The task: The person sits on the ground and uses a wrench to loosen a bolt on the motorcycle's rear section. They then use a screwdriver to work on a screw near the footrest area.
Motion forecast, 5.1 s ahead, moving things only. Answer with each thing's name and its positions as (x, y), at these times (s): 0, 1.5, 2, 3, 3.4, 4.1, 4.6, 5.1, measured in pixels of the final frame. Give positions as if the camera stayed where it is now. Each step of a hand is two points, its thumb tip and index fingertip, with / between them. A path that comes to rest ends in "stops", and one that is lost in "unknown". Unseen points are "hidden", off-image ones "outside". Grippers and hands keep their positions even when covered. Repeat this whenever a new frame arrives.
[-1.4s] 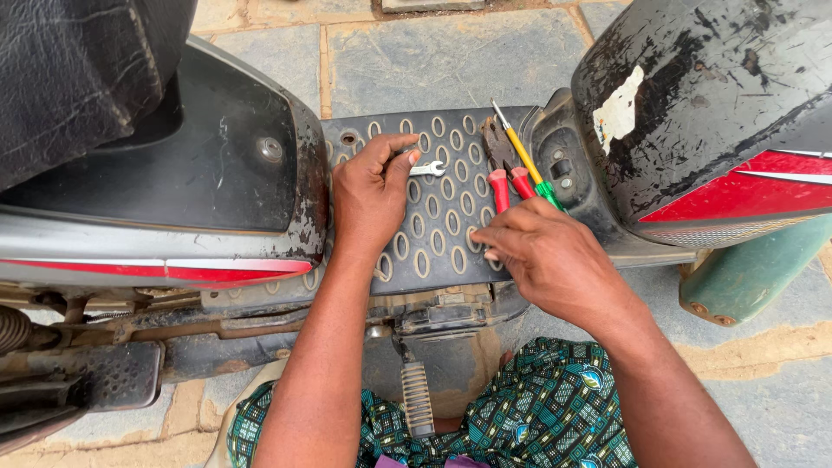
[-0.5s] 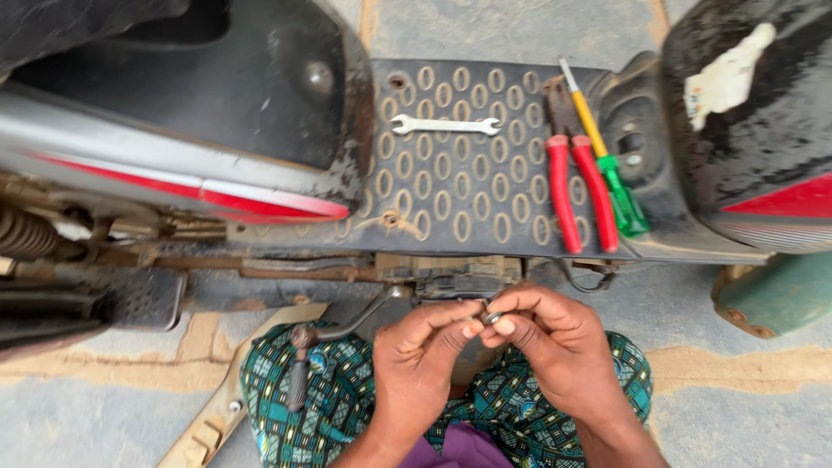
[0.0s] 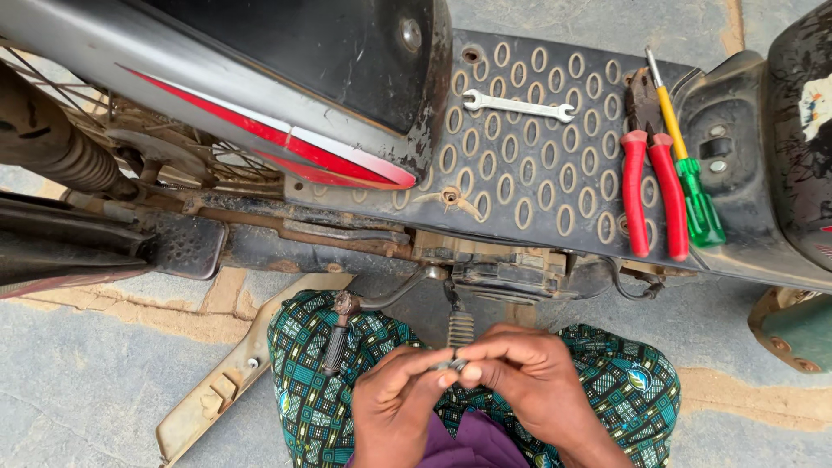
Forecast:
green and yellow screwdriver: (681, 148) (681, 148) (681, 148) (681, 148) (738, 168) (778, 221) outside outside
small metal bolt with washer: (455, 365) (235, 459) (188, 447) (186, 463) outside outside hidden hidden
left hand: (449, 375)/(447, 353) (253, 458)/(253, 444) (196, 447)/(196, 445) (210, 391)/(201, 393) (584, 419)/(581, 380) (555, 352)/(548, 307) (557, 287)/(589, 173) (603, 304)/(621, 183)
right hand: (469, 371)/(461, 357) (248, 452)/(233, 449) (201, 439)/(196, 426) (396, 448)/(388, 464) (729, 221)/(744, 203) (782, 285)/(806, 254) outside outside

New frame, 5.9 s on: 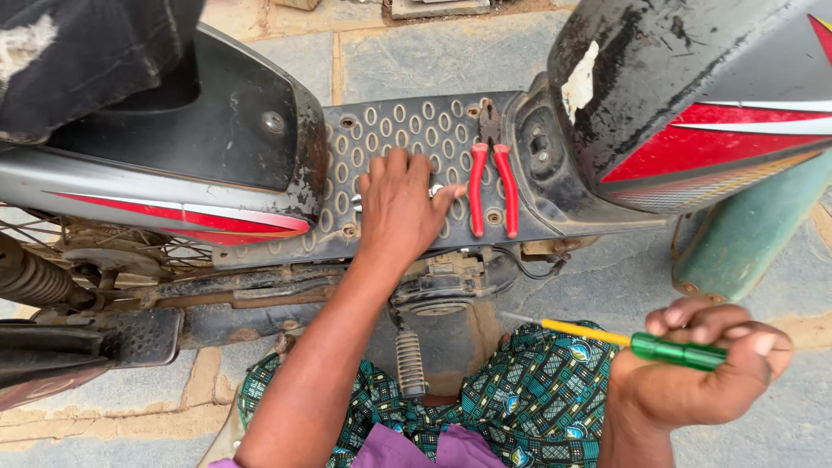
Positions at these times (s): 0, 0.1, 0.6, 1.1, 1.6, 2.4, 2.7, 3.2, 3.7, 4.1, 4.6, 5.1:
silver open-ended wrench: (400, 196) (395, 201) (378, 250) (376, 216) (356, 249) hidden hidden (343, 277) (380, 260) (447, 200) (566, 195) (563, 193)
red-handled pliers: (490, 148) (490, 148) (490, 148) (487, 145) (489, 156) (486, 158) (486, 158) (431, 148) (421, 141) stops
green and yellow screwdriver: (624, 341) (622, 357) (615, 346) (571, 307) (557, 298) (572, 291) (569, 296) (532, 233) (466, 175) (473, 176) stops
left hand: (452, 189)/(426, 176) (453, 195)/(426, 183) (494, 253)/(474, 188) (474, 252)/(473, 200) (457, 256)/(453, 206) (455, 255)/(456, 201) (478, 261)/(455, 197) (464, 235)/(417, 191) (369, 197)/(411, 195) (413, 140)/(465, 151) (556, 198)/(585, 157) (511, 158)/(512, 151)
right hand: (762, 344)/(731, 340) (752, 347)/(718, 351) (751, 352)/(698, 347) (690, 334)/(636, 316) (648, 243)/(635, 232) (648, 223)/(644, 223) (652, 239)/(653, 239) (597, 309)/(602, 283) (456, 234)/(460, 210) (466, 251)/(480, 228) (520, 216)/(528, 212) (568, 195)/(588, 205)

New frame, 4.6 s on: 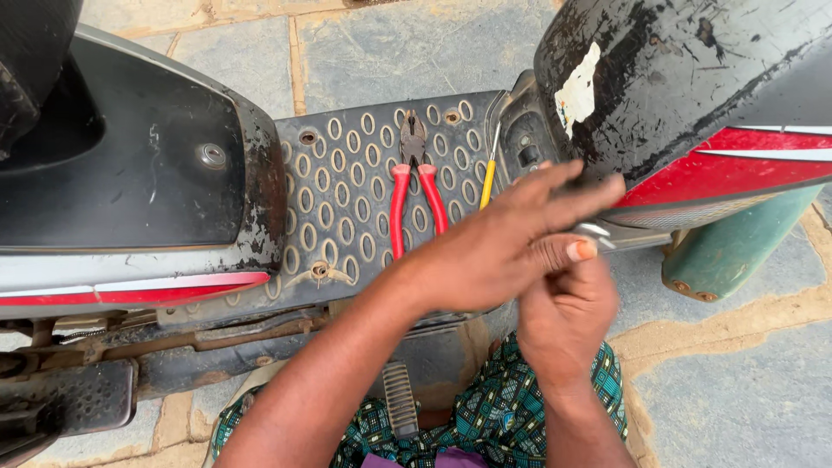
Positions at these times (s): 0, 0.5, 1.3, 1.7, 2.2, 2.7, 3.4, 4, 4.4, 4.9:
silver open-ended wrench: (588, 235) (583, 229) (549, 214) (528, 215) (532, 212) (537, 213) (555, 208) (558, 219) (542, 211) (538, 194)
left hand: (578, 242)/(611, 190) (514, 178)/(514, 169) (521, 183)/(506, 174) (516, 178)/(511, 174) (516, 179)/(518, 171) (512, 178)/(526, 169) (524, 180)/(512, 171) (518, 170)/(515, 167) (518, 177)/(513, 171) (516, 181)/(522, 163)
right hand: (528, 254)/(538, 248) (583, 224)/(605, 237) (548, 212)/(555, 230) (519, 234)/(533, 212) (528, 225)/(538, 210) (533, 229)/(544, 214) (549, 222)/(563, 208) (560, 224)/(576, 208) (542, 217)/(550, 202) (543, 205)/(547, 189)

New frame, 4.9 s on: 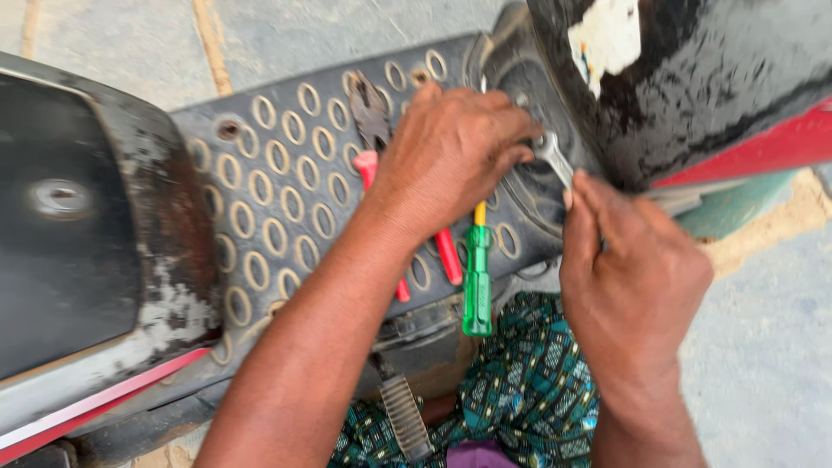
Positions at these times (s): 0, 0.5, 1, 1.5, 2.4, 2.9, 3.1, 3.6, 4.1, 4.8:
silver open-ended wrench: (569, 179) (586, 184) (594, 172) (574, 219) (541, 211) (588, 194) (590, 188) (585, 187) (625, 192) (598, 169)
left hand: (527, 158)/(534, 133) (516, 144)/(534, 138) (526, 152)/(534, 134) (526, 162)/(523, 131) (528, 159)/(520, 151) (538, 158)/(513, 147) (540, 157)/(516, 133) (518, 144)/(512, 107) (505, 131)/(512, 113) (521, 141)/(522, 132)
right hand: (576, 193)/(582, 172) (596, 217)/(642, 200) (611, 194)/(647, 185) (576, 252)/(617, 273) (532, 252)/(545, 261) (629, 215)/(644, 224) (609, 187)/(639, 195) (595, 196)/(618, 194) (653, 193)/(698, 194) (622, 170)/(657, 169)

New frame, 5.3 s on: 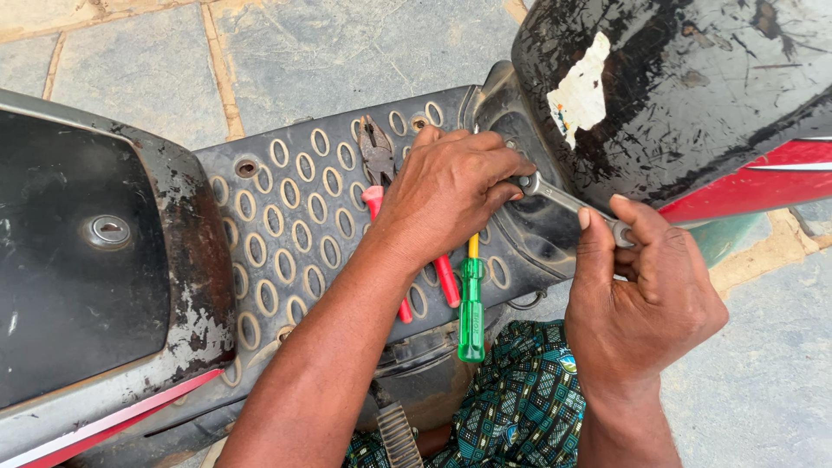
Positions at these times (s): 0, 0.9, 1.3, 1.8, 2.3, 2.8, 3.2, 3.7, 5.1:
silver open-ended wrench: (577, 208) (509, 308) (575, 265) (597, 233) (575, 205) (576, 207) (555, 238) (550, 240) (565, 235)
left hand: (519, 195)/(526, 174) (513, 187)/(517, 181) (514, 191)/(512, 185) (506, 181)/(505, 173) (515, 194)/(516, 177) (517, 194)/(523, 184) (521, 195)/(526, 186) (515, 195)/(522, 183) (517, 201)/(525, 182)
right hand: (591, 213)/(614, 213) (512, 348)/(520, 337) (614, 302)/(616, 290) (639, 245)/(651, 245) (604, 203)/(629, 214) (605, 216)/(624, 230) (573, 268)/(588, 281) (559, 277)/(575, 281) (576, 256)/(590, 271)

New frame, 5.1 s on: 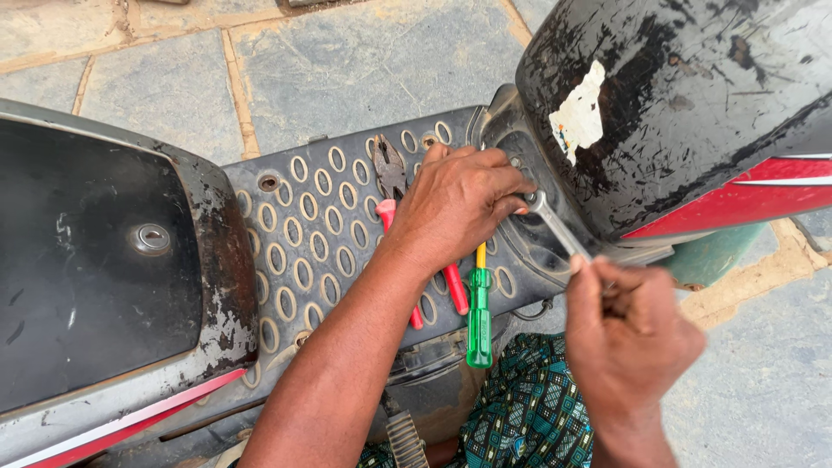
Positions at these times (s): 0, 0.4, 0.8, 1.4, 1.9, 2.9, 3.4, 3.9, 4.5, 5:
silver open-ended wrench: (569, 243) (559, 247) (554, 248) (553, 243) (553, 247) (556, 254) (553, 259) (458, 231) stops
green and yellow screwdriver: (481, 256) (481, 256) (481, 256) (481, 256) (481, 256) (481, 256) (481, 256) (481, 256) (603, 416) (427, 457)
left hand: (524, 211)/(531, 194) (521, 206)/(528, 191) (523, 206)/(524, 198) (523, 204)/(508, 195) (526, 205)/(509, 194) (478, 185)/(516, 169) (456, 124)/(470, 91) (425, 119)/(433, 93) (400, 154)/(415, 123) outside/(366, 454)
right hand: (581, 263)/(594, 277) (561, 267)/(572, 245) (562, 268)/(570, 245) (561, 265)/(569, 239) (561, 271)/(570, 243) (569, 278)/(576, 249) (556, 277)/(571, 254) (472, 290)/(491, 237) outside outside

